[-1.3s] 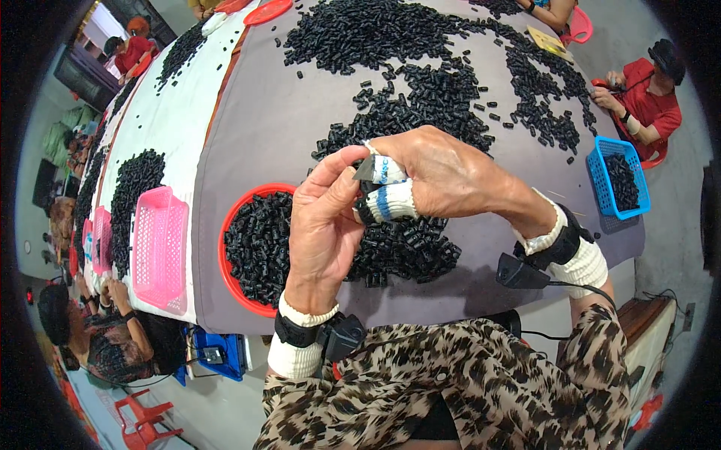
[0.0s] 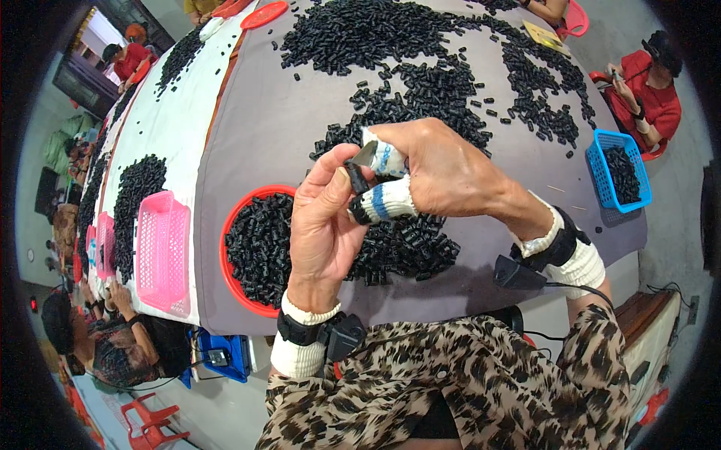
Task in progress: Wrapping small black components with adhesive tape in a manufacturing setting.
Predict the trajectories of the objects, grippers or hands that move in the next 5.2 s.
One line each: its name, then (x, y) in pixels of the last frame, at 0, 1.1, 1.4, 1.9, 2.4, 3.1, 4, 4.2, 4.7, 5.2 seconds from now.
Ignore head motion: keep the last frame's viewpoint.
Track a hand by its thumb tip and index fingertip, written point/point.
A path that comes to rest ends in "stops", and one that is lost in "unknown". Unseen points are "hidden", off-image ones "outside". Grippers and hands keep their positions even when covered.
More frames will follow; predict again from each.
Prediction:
small black cylindrical component: (356, 178) (363, 187) (363, 188) (363, 190) (363, 187) (366, 192) (364, 181) (363, 185) (364, 191) (356, 184)
small metal blade: (365, 155) (363, 165) (364, 167) (363, 169) (366, 165) (365, 174) (375, 158) (371, 163) (366, 172) (365, 171)
left hand: (332, 178)/(345, 143) (339, 173)/(355, 154) (338, 177)/(353, 154) (340, 179)/(352, 158) (339, 176)/(354, 156) (344, 176)/(355, 159) (346, 169)/(361, 150) (339, 178)/(354, 154) stops
right hand: (366, 203)/(377, 177) (374, 210)/(382, 182) (374, 213)/(382, 186) (369, 212)/(382, 186) (369, 207)/(382, 187) (373, 210)/(384, 189) (374, 204)/(386, 177) (369, 211)/(381, 180) (370, 214)/(388, 190) (369, 213)/(377, 190)

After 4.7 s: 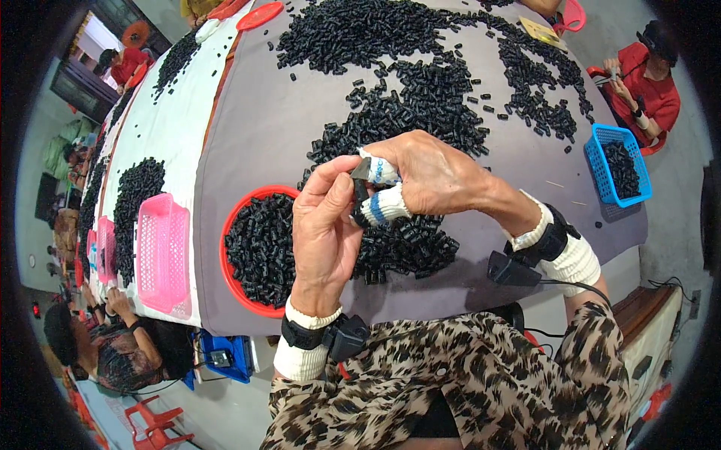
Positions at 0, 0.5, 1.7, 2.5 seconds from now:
small black cylindrical component: (360, 189) (352, 182) (350, 204) (304, 205)
small metal blade: (362, 170) (361, 169) (354, 181) (343, 192)
left hand: (335, 179)/(347, 158) (332, 176)/(345, 155) (328, 193)/(342, 173) (289, 197)/(298, 182)
right hand: (366, 212)/(384, 188) (366, 211)/(373, 187) (366, 222)/(367, 200) (361, 217)/(365, 197)

